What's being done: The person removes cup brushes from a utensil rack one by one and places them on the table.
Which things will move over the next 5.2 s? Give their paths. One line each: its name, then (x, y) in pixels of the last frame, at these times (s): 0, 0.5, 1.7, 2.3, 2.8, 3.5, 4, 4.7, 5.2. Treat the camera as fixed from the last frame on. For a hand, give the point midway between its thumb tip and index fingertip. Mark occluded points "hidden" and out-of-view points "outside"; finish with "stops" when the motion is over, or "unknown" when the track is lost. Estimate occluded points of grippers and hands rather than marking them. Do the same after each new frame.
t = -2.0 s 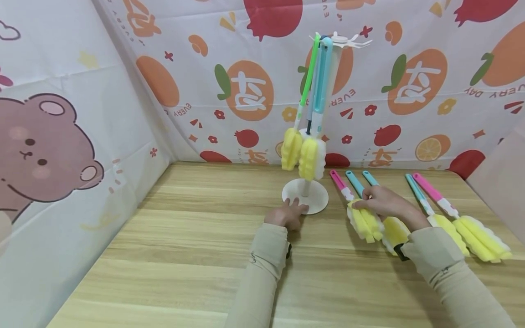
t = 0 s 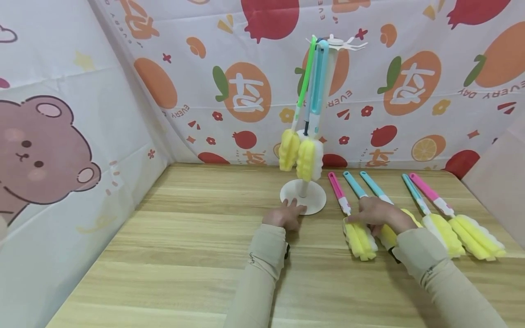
right hand: (342, 223) (346, 213) (337, 167) (332, 164) (331, 160) (323, 160) (318, 158) (313, 156) (306, 155)

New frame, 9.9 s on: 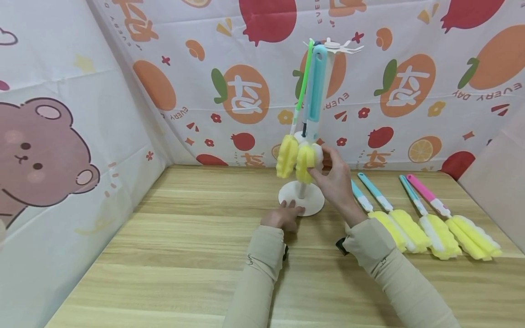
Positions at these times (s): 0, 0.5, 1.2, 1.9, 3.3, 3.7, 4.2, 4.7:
teal-handled yellow sponge brush: (313, 119) (321, 121) (329, 121) (340, 123) (355, 120) (358, 120) (364, 120) (368, 122)
right hand: (299, 157) (305, 158) (311, 159) (320, 161) (332, 159) (337, 159) (346, 159) (354, 158)

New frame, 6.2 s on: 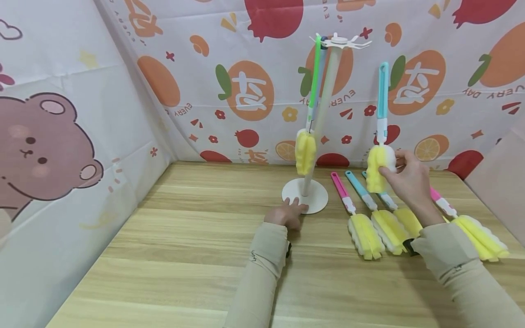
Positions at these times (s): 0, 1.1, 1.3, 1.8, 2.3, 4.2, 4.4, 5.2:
teal-handled yellow sponge brush: (382, 129) (387, 145) (387, 146) (397, 157) (399, 162) (415, 191) (421, 200) (420, 205)
right hand: (375, 162) (386, 170) (386, 172) (396, 179) (400, 182) (415, 205) (418, 205) (417, 215)

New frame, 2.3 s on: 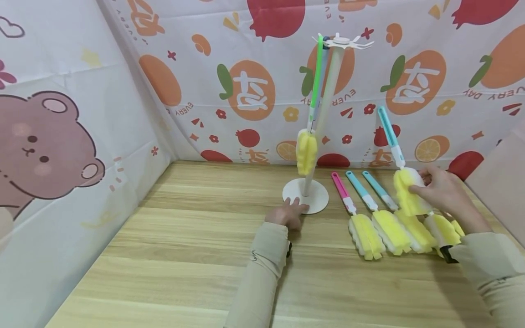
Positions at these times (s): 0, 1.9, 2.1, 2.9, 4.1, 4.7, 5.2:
teal-handled yellow sponge brush: (399, 162) (416, 192) (421, 201) (421, 205) hidden (420, 206) (420, 206)
right hand: (401, 183) (415, 205) (418, 206) (418, 216) unknown

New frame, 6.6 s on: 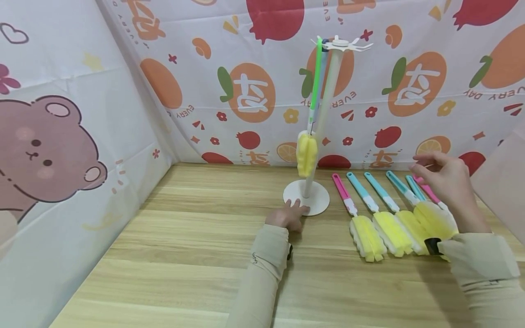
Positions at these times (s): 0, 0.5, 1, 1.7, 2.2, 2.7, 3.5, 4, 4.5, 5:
right hand: (400, 161) (391, 159) (375, 157) (360, 155) (344, 154) (329, 154) (316, 153) (307, 150) (300, 149) (294, 147)

